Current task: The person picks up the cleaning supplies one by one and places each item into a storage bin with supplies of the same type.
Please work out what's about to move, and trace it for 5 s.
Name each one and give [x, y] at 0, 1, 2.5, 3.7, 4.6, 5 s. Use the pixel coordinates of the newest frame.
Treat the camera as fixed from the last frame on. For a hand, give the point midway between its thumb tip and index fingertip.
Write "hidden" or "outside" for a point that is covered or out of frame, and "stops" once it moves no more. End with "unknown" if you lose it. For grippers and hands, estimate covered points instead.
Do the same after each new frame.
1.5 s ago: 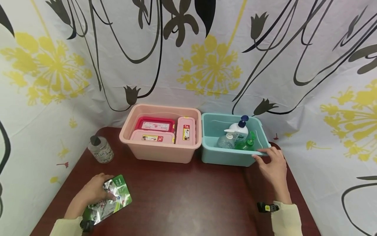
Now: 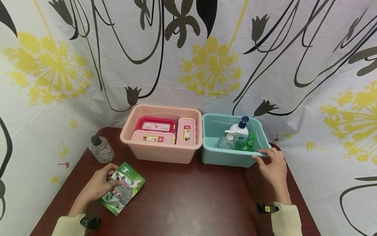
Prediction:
green and silver refill pouch: [123, 189] [129, 177] [140, 150] [145, 130] [147, 124] [152, 126]
left hand: [125, 176] [131, 166] [137, 141] [142, 120] [144, 114] [149, 114]

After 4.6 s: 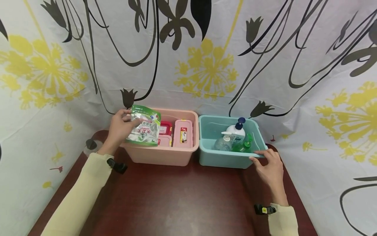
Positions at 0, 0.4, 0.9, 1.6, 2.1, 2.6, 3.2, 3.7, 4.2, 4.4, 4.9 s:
green and silver refill pouch: [143, 126] [148, 128] [156, 135] stops
left hand: [140, 116] [146, 116] [146, 119] [139, 122] [132, 125] [122, 129] [108, 133] [103, 136] unknown

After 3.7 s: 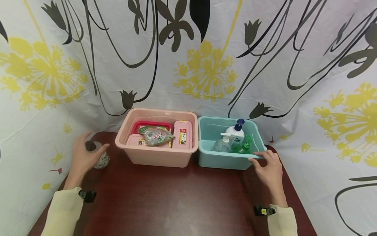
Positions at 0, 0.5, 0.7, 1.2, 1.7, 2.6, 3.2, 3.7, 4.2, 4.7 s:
clear bottle with black cap: [97, 155] [96, 155] [96, 155] [96, 155] [96, 156] [97, 159] [103, 163] [114, 164] [124, 167] [133, 170]

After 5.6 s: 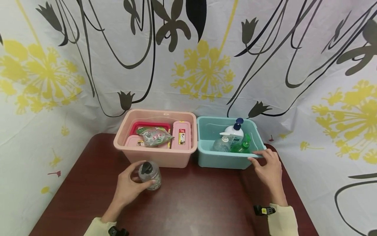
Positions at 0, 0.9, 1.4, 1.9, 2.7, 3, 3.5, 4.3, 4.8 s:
clear bottle with black cap: [150, 176] [167, 175] [176, 173] [182, 169] [195, 157] [197, 152] [202, 142] [210, 131] [213, 129]
left hand: [153, 171] [171, 170] [179, 168] [187, 164] [199, 152] [201, 147] [205, 136] [215, 124] [220, 121]

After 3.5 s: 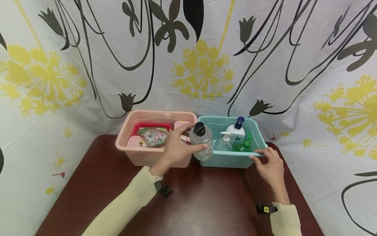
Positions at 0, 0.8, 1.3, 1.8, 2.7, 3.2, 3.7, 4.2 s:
clear bottle with black cap: [201, 141] [210, 130] [213, 128] [213, 126] [212, 126] [210, 126] [209, 138] [209, 138]
left hand: [205, 135] [215, 123] [220, 120] [221, 117] [219, 116] [217, 118] [215, 113] [213, 114]

